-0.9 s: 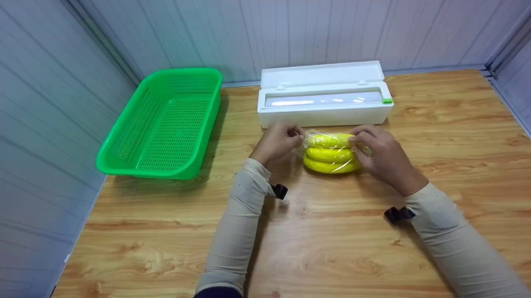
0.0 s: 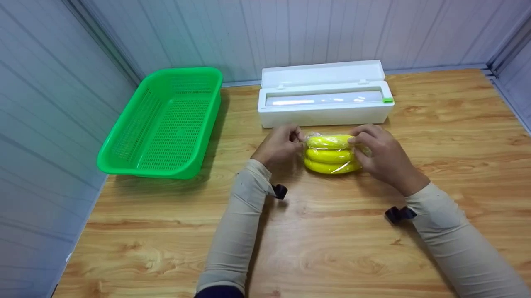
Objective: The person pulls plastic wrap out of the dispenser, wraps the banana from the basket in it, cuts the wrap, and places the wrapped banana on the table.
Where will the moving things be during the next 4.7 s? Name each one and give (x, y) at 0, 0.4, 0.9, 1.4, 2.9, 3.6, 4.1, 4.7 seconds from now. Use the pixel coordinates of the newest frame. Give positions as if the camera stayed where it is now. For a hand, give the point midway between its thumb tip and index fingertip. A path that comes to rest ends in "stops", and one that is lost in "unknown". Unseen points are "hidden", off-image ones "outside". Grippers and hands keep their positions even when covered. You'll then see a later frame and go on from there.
left hand: (299, 142) (301, 146) (300, 147) (306, 142) (305, 143) (297, 136) (291, 133) (286, 145)
right hand: (351, 145) (351, 145) (351, 144) (349, 145) (350, 141) (352, 139) (357, 134) (369, 129)

